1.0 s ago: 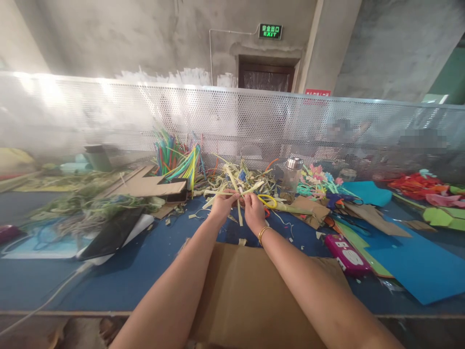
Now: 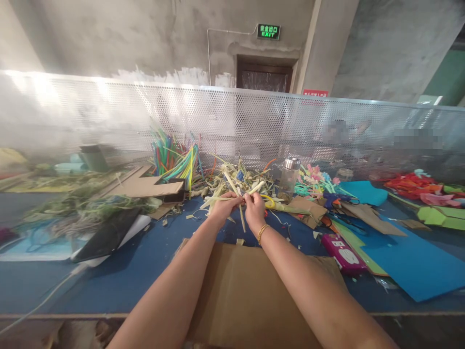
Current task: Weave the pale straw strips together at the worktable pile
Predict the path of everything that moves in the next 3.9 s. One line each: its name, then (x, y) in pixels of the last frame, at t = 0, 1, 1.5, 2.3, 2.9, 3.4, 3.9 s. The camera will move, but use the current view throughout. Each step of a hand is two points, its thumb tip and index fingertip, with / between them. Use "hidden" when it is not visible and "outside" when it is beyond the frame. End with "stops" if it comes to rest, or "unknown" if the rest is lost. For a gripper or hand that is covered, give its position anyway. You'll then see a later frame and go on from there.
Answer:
crossed pale straw strips: (240, 198) (235, 194) (235, 194) (234, 192) (236, 193) (229, 193) (235, 192)
left hand: (245, 198)/(239, 202) (237, 194)/(237, 195) (237, 194)/(237, 193) (237, 197)/(239, 193) (241, 196)/(238, 194) (235, 192)/(230, 198) (239, 195)/(237, 195)
right hand: (247, 194)/(246, 200) (239, 198)/(236, 200) (241, 198)/(237, 198) (242, 199)/(239, 199) (239, 201)/(236, 203) (236, 206)/(232, 210) (239, 201)/(236, 204)

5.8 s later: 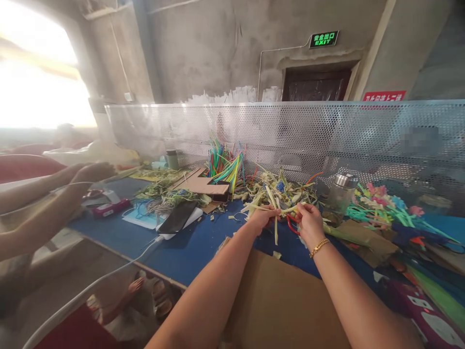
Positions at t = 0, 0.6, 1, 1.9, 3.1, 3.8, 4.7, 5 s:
crossed pale straw strips: (277, 211) (276, 209) (277, 211) (277, 209) (281, 208) (276, 206) stops
left hand: (284, 211)/(277, 216) (277, 205)/(277, 210) (282, 213)/(277, 216) (282, 209)/(278, 211) (285, 210)/(280, 211) (278, 203)/(275, 211) (278, 201)/(275, 204) (277, 202)/(273, 203)
right hand: (298, 202)/(303, 207) (300, 202)/(304, 208) (300, 207)/(307, 206) (284, 209)/(283, 212) (288, 207)/(287, 209) (282, 212)/(281, 209) (281, 210)/(281, 203) (280, 210)/(275, 209)

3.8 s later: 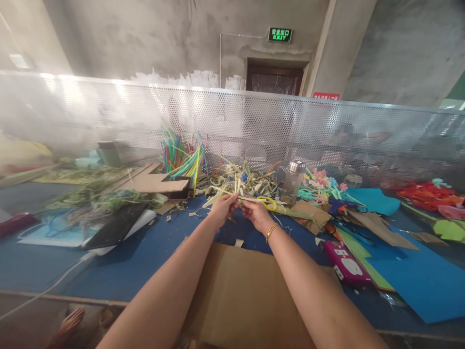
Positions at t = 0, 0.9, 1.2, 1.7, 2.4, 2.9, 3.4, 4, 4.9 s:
left hand: (239, 193)/(237, 201) (238, 192)/(237, 195) (238, 193)/(235, 194) (242, 197)/(240, 194) (244, 197)/(243, 195) (240, 196)/(237, 193) (242, 197)/(240, 194) (246, 200)/(245, 191) (235, 191)/(230, 192)

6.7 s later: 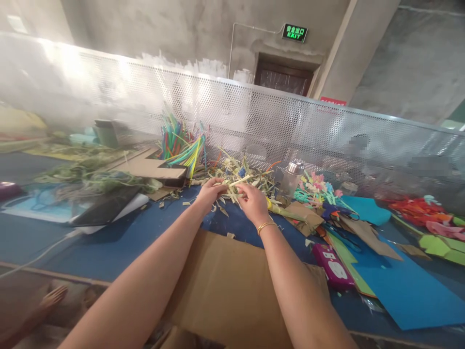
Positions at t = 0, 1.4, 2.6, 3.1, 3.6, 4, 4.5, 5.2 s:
crossed pale straw strips: (230, 185) (233, 189) (237, 191) (239, 194) (243, 202) (242, 200) (237, 199) (232, 184)
left hand: (229, 186)/(223, 184) (234, 188)/(229, 190) (237, 195)/(233, 193) (242, 201)/(241, 201) (249, 205)/(246, 210) (248, 206)/(244, 211) (243, 201)/(239, 204) (233, 185)/(234, 187)
right hand: (238, 196)/(234, 189) (236, 191)/(234, 193) (239, 192)/(240, 193) (240, 192)/(242, 198) (246, 185)/(246, 189) (252, 183)/(251, 184) (246, 193)/(246, 198) (226, 198)/(225, 203)

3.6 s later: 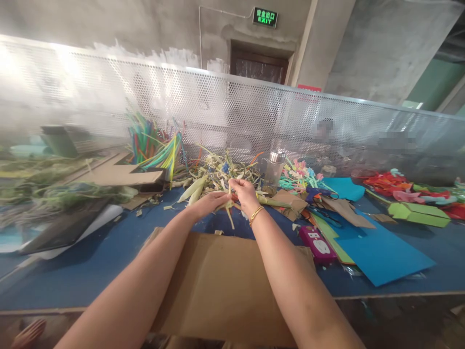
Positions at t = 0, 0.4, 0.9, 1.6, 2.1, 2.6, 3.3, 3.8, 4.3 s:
crossed pale straw strips: (227, 198) (227, 196) (222, 196) (214, 181) (204, 181) (232, 183) (223, 194) (228, 195) (215, 183)
left hand: (233, 200)/(232, 205) (233, 201)/(230, 207) (227, 196)/(224, 200) (215, 182)/(217, 183) (207, 179)/(206, 181) (210, 177)/(215, 183) (227, 192)/(226, 193) (227, 193)/(224, 192) (219, 184)/(220, 185)
right hand: (229, 180)/(230, 184) (234, 177)/(234, 178) (230, 188)/(231, 193) (210, 196)/(210, 201) (208, 205)/(208, 212) (235, 177)/(234, 182) (223, 187)/(227, 192) (234, 182)/(235, 185) (213, 190)/(216, 200)

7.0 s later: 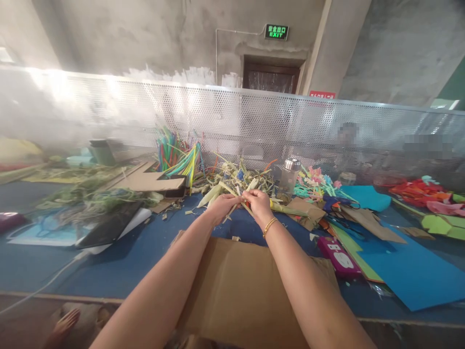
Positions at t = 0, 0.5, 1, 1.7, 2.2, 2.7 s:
left hand: (245, 200)/(239, 208) (240, 199)/(241, 190) (240, 192)/(240, 196) (246, 200)/(245, 202) (246, 201)/(243, 205) (234, 192)/(241, 187)
right hand: (243, 192)/(244, 197) (246, 188)/(252, 191) (254, 185)/(256, 187) (244, 192)/(248, 197) (245, 192)/(249, 196) (250, 187)/(253, 189)

